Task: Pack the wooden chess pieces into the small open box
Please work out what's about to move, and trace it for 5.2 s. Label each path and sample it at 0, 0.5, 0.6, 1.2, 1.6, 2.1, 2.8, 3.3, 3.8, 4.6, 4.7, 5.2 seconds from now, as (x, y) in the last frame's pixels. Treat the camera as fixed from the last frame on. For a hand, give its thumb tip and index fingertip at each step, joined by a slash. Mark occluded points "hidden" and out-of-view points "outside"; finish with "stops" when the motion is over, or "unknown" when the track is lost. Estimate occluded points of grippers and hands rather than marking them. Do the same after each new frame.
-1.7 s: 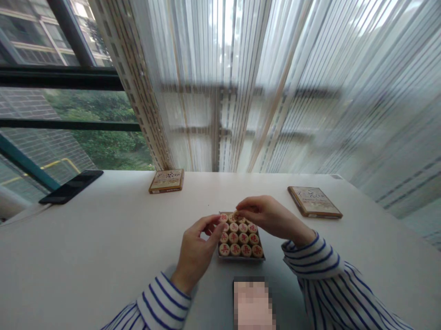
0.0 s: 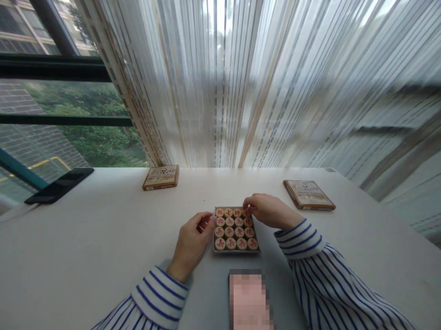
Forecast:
left hand: (216, 218)/(214, 217) (213, 223)/(216, 216) (214, 224)/(218, 218) (215, 224)/(220, 217) (216, 227)/(218, 218) (220, 227)/(221, 224) (224, 232)/(226, 230) (224, 233)/(228, 231) (224, 233)/(228, 230) (218, 227)/(217, 220) stops
right hand: (251, 208)/(244, 210) (256, 214)/(252, 211) (257, 223)/(251, 220) (253, 226)/(245, 222) (254, 228)/(248, 220) (253, 231)/(249, 230) (249, 230)/(244, 227) (243, 233)/(237, 230) (243, 233)/(240, 230) (254, 229)/(249, 226) (255, 228)/(248, 223) (257, 225)/(249, 218)

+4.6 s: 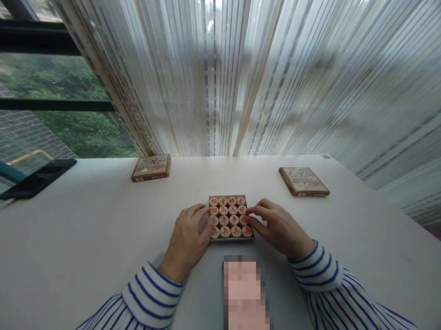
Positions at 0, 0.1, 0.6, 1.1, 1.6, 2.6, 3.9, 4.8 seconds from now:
printed Chinese chess box lid: (152, 167) (152, 167) (152, 167) (152, 167) (152, 167) (152, 167) (153, 159) (227, 192)
left hand: (212, 216)/(211, 209) (211, 216)/(212, 209) (210, 216)/(211, 208) (208, 216)/(212, 210) (208, 217)/(211, 210) (132, 189)/(136, 186) (137, 169)/(140, 168) (206, 199)/(206, 192)
right hand: (249, 217)/(244, 214) (249, 215)/(242, 211) (251, 213)/(244, 206) (249, 216)/(240, 212) (249, 215)/(241, 211) (190, 176)/(188, 180) (176, 166)/(176, 161) (253, 206)/(245, 193)

